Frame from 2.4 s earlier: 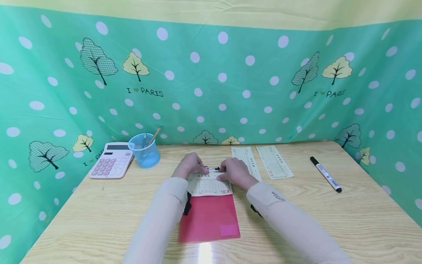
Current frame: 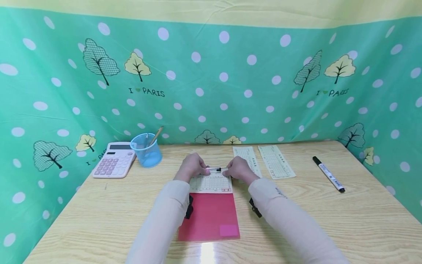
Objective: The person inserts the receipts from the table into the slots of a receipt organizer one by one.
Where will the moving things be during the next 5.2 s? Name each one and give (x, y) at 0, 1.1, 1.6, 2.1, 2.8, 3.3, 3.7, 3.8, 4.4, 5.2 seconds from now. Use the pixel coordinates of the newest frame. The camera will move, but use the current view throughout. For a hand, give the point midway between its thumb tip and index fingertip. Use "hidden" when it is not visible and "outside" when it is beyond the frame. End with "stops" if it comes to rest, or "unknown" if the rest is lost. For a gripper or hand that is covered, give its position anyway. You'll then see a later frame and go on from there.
paper receipt: (249, 159) (249, 159) (249, 159) (249, 159) (249, 159) (248, 164) (251, 162) (251, 161) (258, 161) (251, 177)
right hand: (225, 174) (224, 174) (224, 173) (242, 162) (254, 177) (254, 179) (257, 178) (258, 177) (274, 163) (274, 169)

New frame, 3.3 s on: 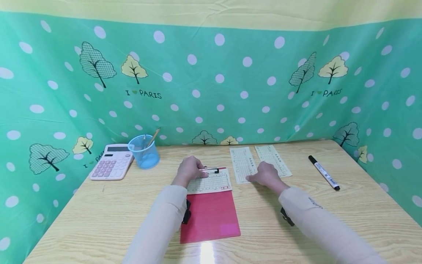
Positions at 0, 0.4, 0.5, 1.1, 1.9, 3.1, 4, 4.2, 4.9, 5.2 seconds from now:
paper receipt: (245, 164) (247, 162) (247, 161) (254, 161) (246, 177) (211, 188) (209, 185) stops
right hand: (251, 179) (254, 177) (256, 176) (270, 163) (270, 169) (224, 183) stops

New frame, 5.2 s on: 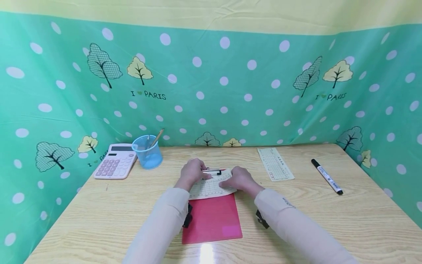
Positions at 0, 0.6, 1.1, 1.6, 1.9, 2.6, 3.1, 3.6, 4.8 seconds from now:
right hand: (223, 184) (224, 185) (226, 185) (223, 185) (223, 186) (223, 184) (224, 182) (222, 182) (235, 183)

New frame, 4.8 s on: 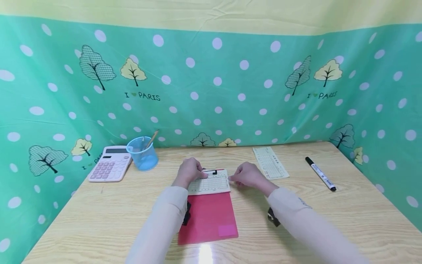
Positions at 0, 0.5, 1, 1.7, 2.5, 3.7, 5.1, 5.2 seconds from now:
paper receipt: (271, 163) (271, 163) (271, 163) (270, 162) (269, 161) (236, 179) (208, 186) (208, 186)
right hand: (230, 182) (264, 170) (282, 167) (280, 173) (281, 172) (252, 177) (218, 185) (218, 185)

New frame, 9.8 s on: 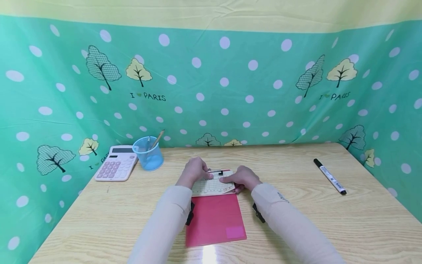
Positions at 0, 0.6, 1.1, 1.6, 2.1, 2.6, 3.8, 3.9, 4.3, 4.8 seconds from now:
left hand: (208, 178) (208, 178) (207, 178) (208, 178) (208, 177) (209, 175) (209, 176) (209, 176) (207, 177) (199, 181)

